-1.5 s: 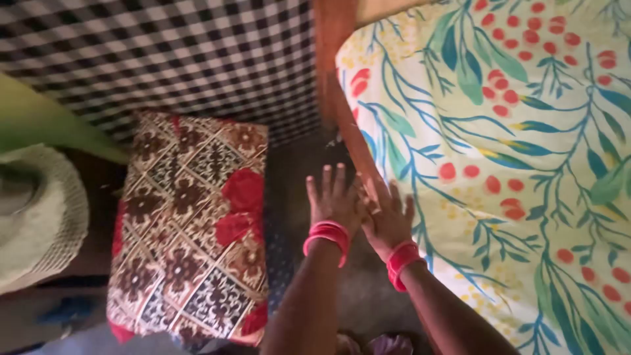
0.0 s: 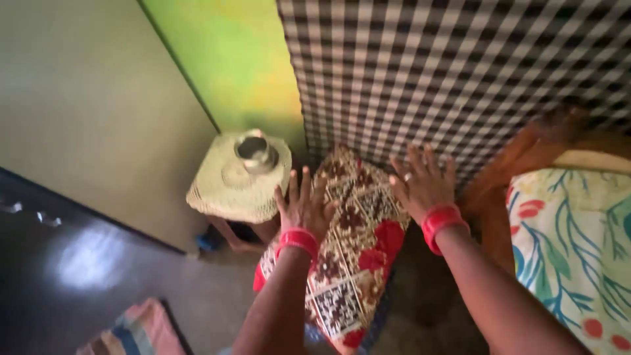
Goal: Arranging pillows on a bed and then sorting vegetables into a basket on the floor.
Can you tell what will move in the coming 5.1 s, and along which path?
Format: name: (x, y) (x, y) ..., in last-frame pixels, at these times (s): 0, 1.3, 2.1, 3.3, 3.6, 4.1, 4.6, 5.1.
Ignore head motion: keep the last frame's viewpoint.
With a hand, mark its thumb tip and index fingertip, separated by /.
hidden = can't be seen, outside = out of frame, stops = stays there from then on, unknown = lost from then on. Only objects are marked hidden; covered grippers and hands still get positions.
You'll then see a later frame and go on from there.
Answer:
brown and red patterned pillow: (340, 247) (331, 246) (339, 242) (364, 197) (369, 212) (399, 148) (568, 21) outside
left hand: (335, 203)/(323, 177) (301, 252)/(287, 243) (301, 233)/(276, 231) (316, 184)/(320, 168) (331, 185)/(339, 175) (401, 107)/(409, 106) outside outside
right hand: (393, 179)/(395, 156) (345, 213)/(344, 196) (390, 207)/(392, 209) (416, 204)/(422, 199) (421, 221)/(431, 223) (456, 111)/(491, 83) outside outside

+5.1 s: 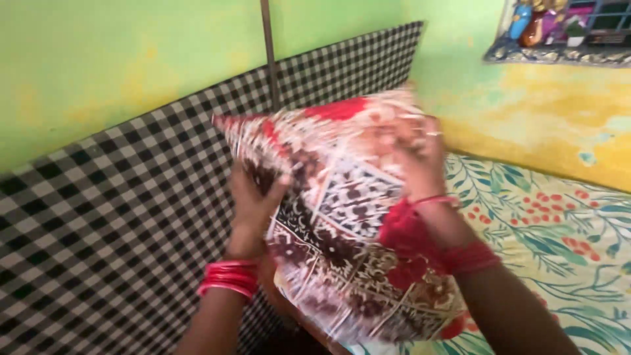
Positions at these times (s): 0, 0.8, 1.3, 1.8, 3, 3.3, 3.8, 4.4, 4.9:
brown and red patterned pillow: (350, 222) (506, 188) (509, 171) (473, 180) hidden hidden hidden hidden hidden
left hand: (282, 177)/(229, 158) (512, 123)/(482, 100) (540, 121)/(534, 100) (491, 100)/(462, 81) outside unknown
right hand: (386, 137)/(406, 119) (538, 62)/(528, 68) (587, 140)/(608, 102) (551, 138)/(543, 136) unknown

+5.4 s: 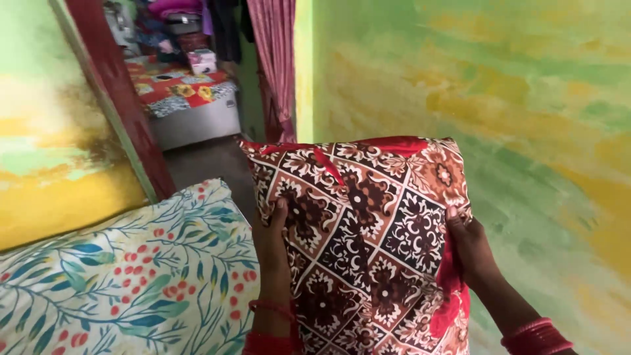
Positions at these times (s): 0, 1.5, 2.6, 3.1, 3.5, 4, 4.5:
brown and red patterned pillow: (363, 256) (337, 144) (242, 121) (237, 186) (236, 193) (236, 186) (240, 196)
left hand: (282, 201)/(270, 193) (287, 137)/(273, 143) (196, 120)/(172, 122) (218, 213)/(204, 219) (233, 255)/(230, 265) (220, 233)/(209, 239) (191, 286)/(191, 293)
right hand: (451, 213)/(438, 216) (355, 131)/(354, 139) (263, 160)/(255, 167) (262, 184)/(259, 193) (255, 170)/(253, 167) (227, 200)/(216, 194) (231, 208)/(219, 207)

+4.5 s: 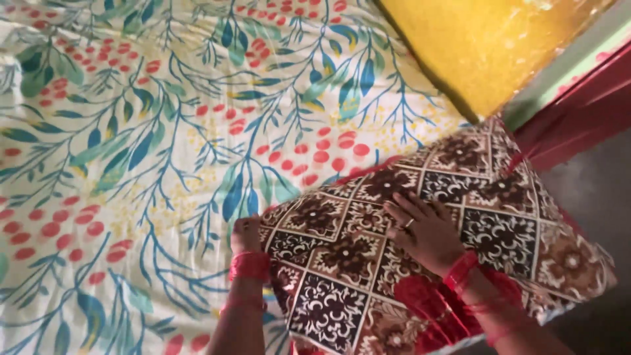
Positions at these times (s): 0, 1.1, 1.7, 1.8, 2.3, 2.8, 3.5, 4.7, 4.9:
brown and red patterned pillow: (419, 247) (405, 210) (414, 233) (414, 233) (414, 233) (414, 233) (414, 233) hidden hidden
left hand: (261, 210)/(260, 213) (316, 197)/(308, 181) (357, 207)/(337, 186) (344, 217)/(323, 196) (350, 252)/(320, 226) (311, 323)/(261, 284) outside unknown
right hand: (390, 227)/(387, 199) (456, 132)/(458, 112) (412, 178)/(411, 151) (418, 169)/(416, 143) (401, 213)/(396, 184) (445, 223)/(432, 187) (138, 290)/(125, 232) outside outside

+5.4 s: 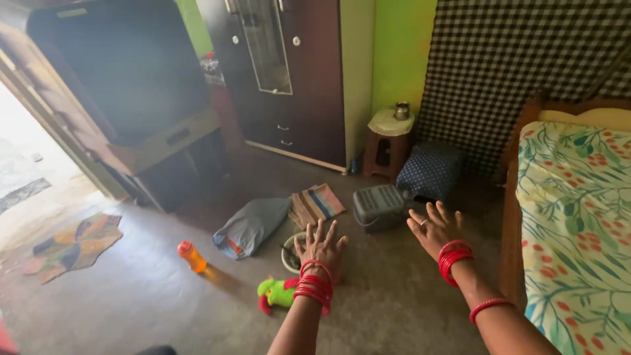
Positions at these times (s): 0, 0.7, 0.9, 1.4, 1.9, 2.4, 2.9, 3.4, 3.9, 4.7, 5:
blue pillow with white motifs: (431, 170) (431, 170) (431, 170) (431, 170) (431, 170) (431, 170) (431, 170) (431, 170) (436, 161) (437, 159) (442, 160)
left hand: (344, 240)/(333, 220) (412, 141)/(406, 130) (434, 128)/(431, 115) (455, 112)/(448, 101) (455, 108)/(447, 100) (451, 120)/(446, 112) (432, 157)/(426, 152) (417, 164)/(410, 161) (425, 156)/(422, 148) (423, 154)/(412, 162) (434, 139)/(425, 143)
right hand: (410, 224)/(413, 210) (438, 141)/(444, 135) (458, 131)/(465, 127) (478, 115)/(482, 112) (476, 110)/(476, 106) (465, 121)/(464, 117) (445, 153)/(445, 148) (437, 165)/(436, 160) (439, 156)/(438, 152) (450, 162)/(462, 158) (466, 165)/(472, 172)

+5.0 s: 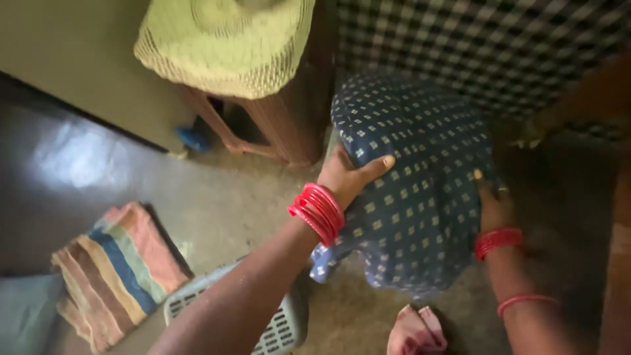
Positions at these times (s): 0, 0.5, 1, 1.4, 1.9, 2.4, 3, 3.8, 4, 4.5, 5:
blue pillow with white motifs: (412, 182) (520, 193) outside hidden hidden hidden hidden hidden hidden hidden hidden
left hand: (388, 158)/(357, 143) outside unknown
right hand: (478, 175)/(489, 184) outside outside unknown

